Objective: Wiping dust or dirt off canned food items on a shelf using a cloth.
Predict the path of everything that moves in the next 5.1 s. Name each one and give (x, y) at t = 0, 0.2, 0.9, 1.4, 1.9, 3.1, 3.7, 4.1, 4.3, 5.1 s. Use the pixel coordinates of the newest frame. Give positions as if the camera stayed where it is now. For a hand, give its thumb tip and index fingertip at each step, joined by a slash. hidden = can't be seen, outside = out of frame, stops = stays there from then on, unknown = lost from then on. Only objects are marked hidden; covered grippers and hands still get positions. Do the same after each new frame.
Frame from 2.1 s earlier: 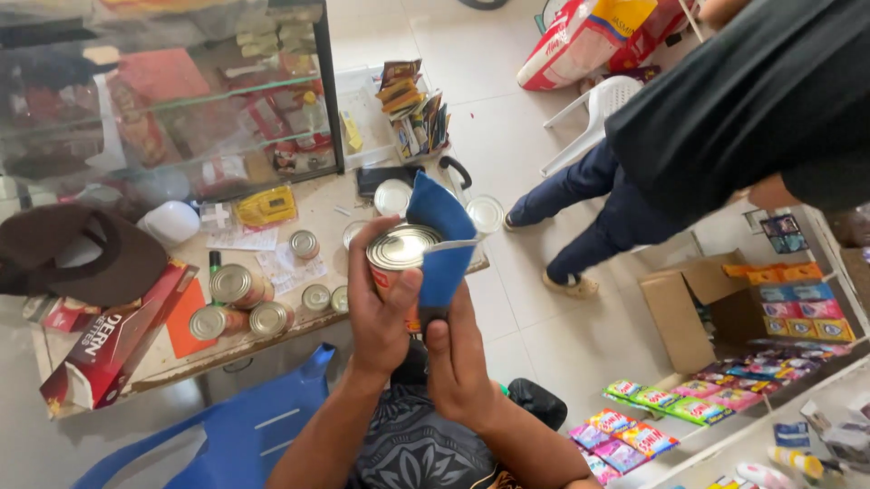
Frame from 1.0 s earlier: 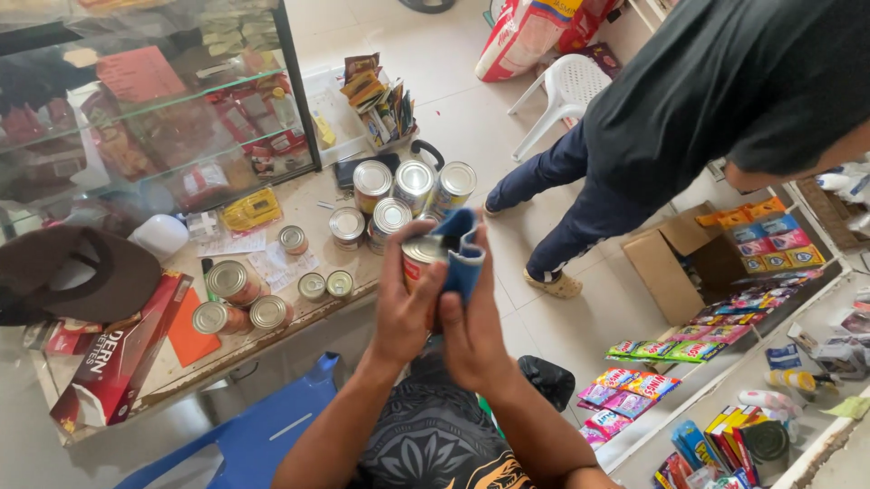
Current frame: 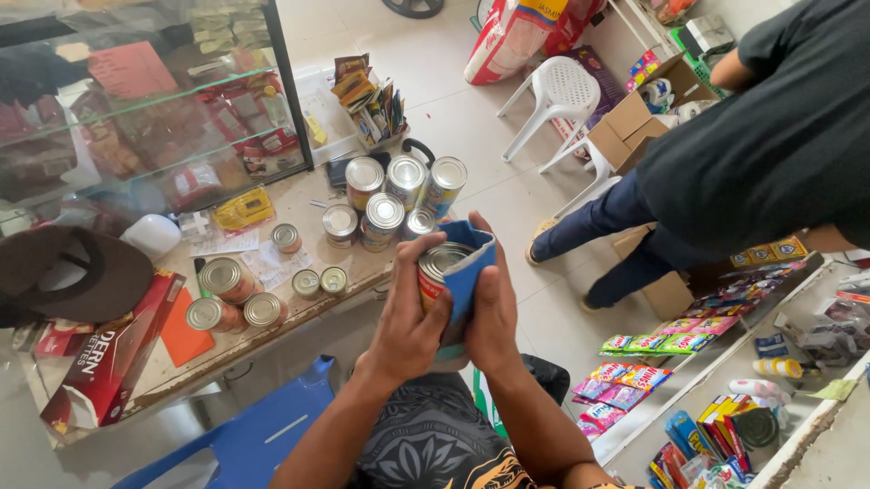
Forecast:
orange-labelled Holiday can: (440, 276) (420, 252) (437, 273) (439, 308) (444, 316) (392, 295) (402, 304) (400, 301) (401, 315) (420, 317)
blue and grey cloth: (465, 278) (444, 272) (469, 280) (456, 291) (447, 286) (419, 280) (434, 307) (428, 300) (427, 323) (450, 299)
left hand: (452, 287)/(444, 232) (433, 259)/(420, 217) (465, 288)/(415, 203) (469, 345)/(449, 243) (457, 320)/(419, 213) (432, 305)/(350, 207) (442, 320)/(359, 217) (433, 324)/(353, 220) (435, 325)/(360, 233) (454, 338)/(381, 223)
right hand: (492, 277)/(477, 214) (437, 288)/(473, 226) (477, 264)/(446, 237) (461, 251)/(437, 219) (467, 269)/(456, 239) (462, 319)/(429, 284) (462, 347)/(435, 296) (465, 352)/(431, 299) (461, 372)/(421, 305) (480, 358)/(442, 299)

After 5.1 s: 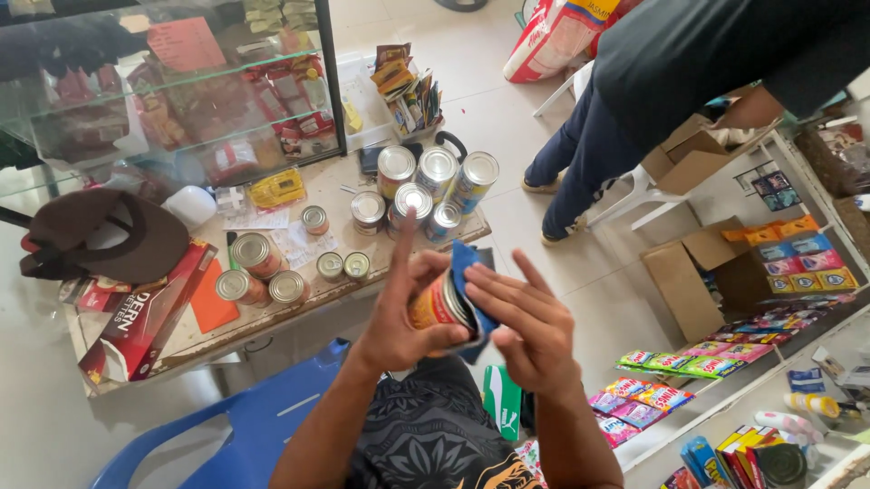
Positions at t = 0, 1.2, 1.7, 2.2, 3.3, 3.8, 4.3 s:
orange-labelled Holiday can: (438, 307) (481, 313) (453, 288) (432, 288) (389, 268) (396, 288) (387, 277)
blue and grey cloth: (470, 292) (518, 318) (492, 292) (457, 298) (415, 283) (407, 282) (400, 257)
left hand: (470, 332)/(408, 209) (502, 337)/(478, 201) (482, 332)/(429, 189) (463, 312)/(410, 189) (414, 294)/(341, 190) (426, 295)/(360, 199) (412, 294)/(332, 201)
right hand: (496, 355)/(462, 291) (539, 382)/(505, 298) (518, 350)/(483, 284) (497, 346)/(460, 288) (448, 304)/(416, 260) (433, 293)/(403, 259) (423, 271)/(389, 252)

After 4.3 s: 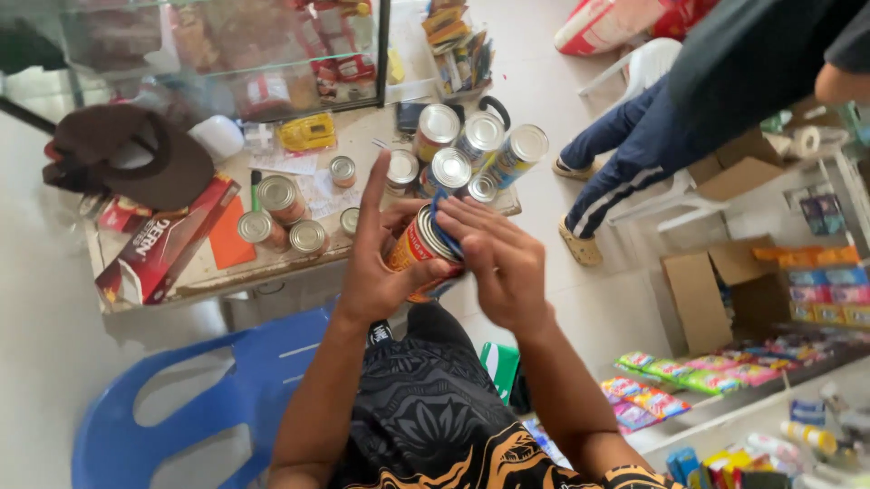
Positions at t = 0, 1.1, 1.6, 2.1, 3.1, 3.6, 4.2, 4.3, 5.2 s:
orange-labelled Holiday can: (424, 246) (459, 164) (464, 166) (449, 143) (482, 135) (364, 230) (309, 381) (288, 408) outside
blue and grey cloth: (447, 228) (488, 215) (489, 201) (504, 166) (525, 171) (448, 218) (314, 416) (317, 441) outside
left hand: (449, 269)/(377, 155) (506, 166)/(443, 154) (510, 154)/(436, 137) (506, 131)/(426, 115) (539, 118)/(452, 107) (394, 214)/(313, 228) (299, 405)/(253, 389) (305, 435)/(234, 429) outside
right hand: (472, 248)/(435, 221) (493, 152)/(440, 152) (486, 146)/(440, 167) (522, 116)/(469, 137) (537, 118)/(490, 130) (485, 190)/(427, 180) (334, 413)/(268, 399) (304, 430)/(240, 434) outside

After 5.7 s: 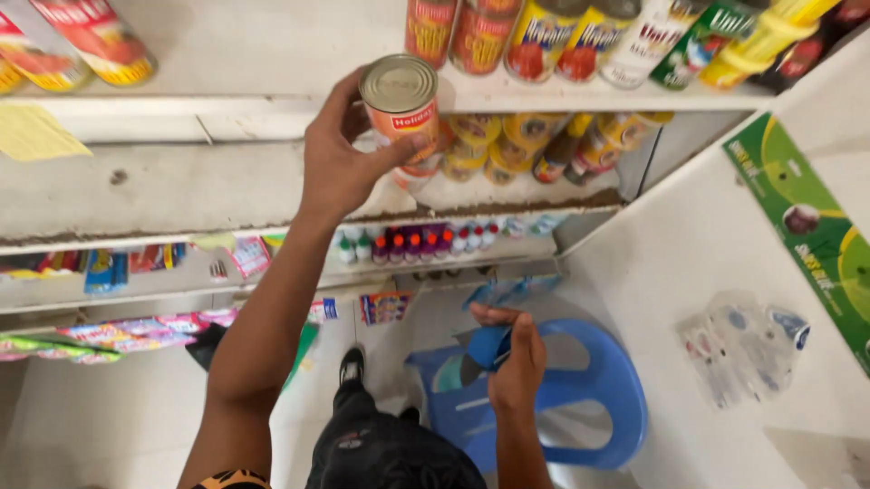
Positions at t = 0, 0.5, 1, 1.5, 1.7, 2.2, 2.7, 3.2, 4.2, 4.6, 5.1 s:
orange-labelled Holiday can: (402, 111) (370, 31) (375, 25) (377, 25) (373, 33) stops
blue and grey cloth: (481, 353) (499, 347) (510, 347) (506, 342) (509, 334) (501, 351) (485, 411) outside outside outside outside
left hand: (417, 147)/(379, 73) (370, 56)/outside (366, 58)/(363, 10) (380, 46)/outside (387, 47)/outside (477, 277)/(473, 189) (460, 404)/(500, 370) outside outside outside outside
right hand: (528, 318)/(493, 317) (545, 314)/(510, 312) (552, 317)/(518, 317) (546, 314)/(514, 314) (542, 311)/(508, 309) (552, 339)/(520, 329) (522, 423)/(502, 395) outside outside outside outside

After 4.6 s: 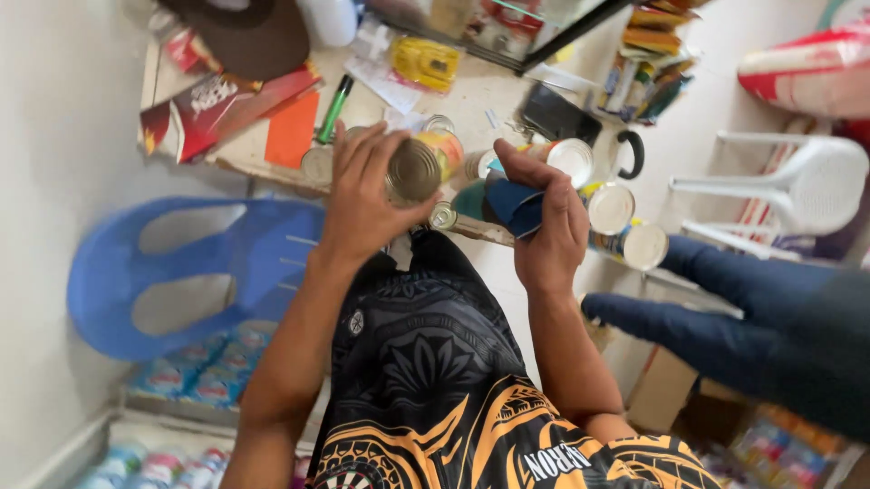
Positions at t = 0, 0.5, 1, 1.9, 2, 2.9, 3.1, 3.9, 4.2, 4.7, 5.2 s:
blue and grey cloth: (506, 205) (532, 336) (602, 463) outside outside outside outside outside outside outside outside
yellow and red labelled can: (423, 164) (460, 320) (574, 394) (620, 488) outside outside outside outside outside outside outside
left hand: (440, 195)/(408, 129) (471, 352)/(472, 279) (571, 432)/(590, 349) outside/(648, 472) outside/(627, 485) outside outside outside outside outside outside
right hand: (568, 178)/(515, 158) (603, 369)/(593, 291) outside/(649, 419) outside outside outside outside outside outside outside outside

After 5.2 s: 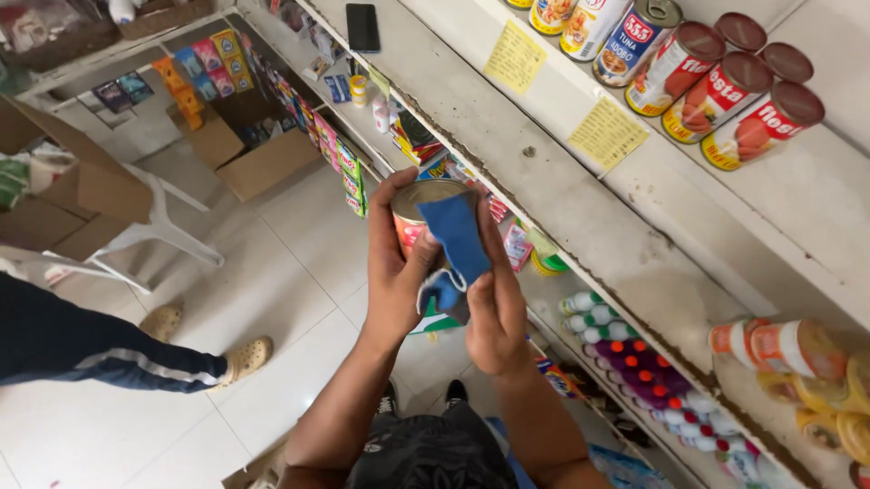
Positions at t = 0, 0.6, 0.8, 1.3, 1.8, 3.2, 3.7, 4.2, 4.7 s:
blue and grey cloth: (455, 247) (645, 256) (761, 323) outside outside (857, 393) (863, 406) (839, 413) (778, 452)
yellow and red labelled can: (426, 220) (612, 239) (760, 300) outside outside (798, 378) (807, 372) (801, 384) (816, 412)
left hand: (431, 232)/(406, 172) (617, 267)/(620, 174) (764, 335)/(778, 227) outside outside (825, 411)/(846, 291) (833, 420)/(831, 289) (820, 419)/(815, 293) (807, 429)/(827, 303)
right hand: (481, 271)/(485, 203) (666, 299)/(710, 218) (755, 364)/(851, 310) outside outside (835, 414)/outside (850, 439)/outside (825, 438)/outside (771, 453)/outside

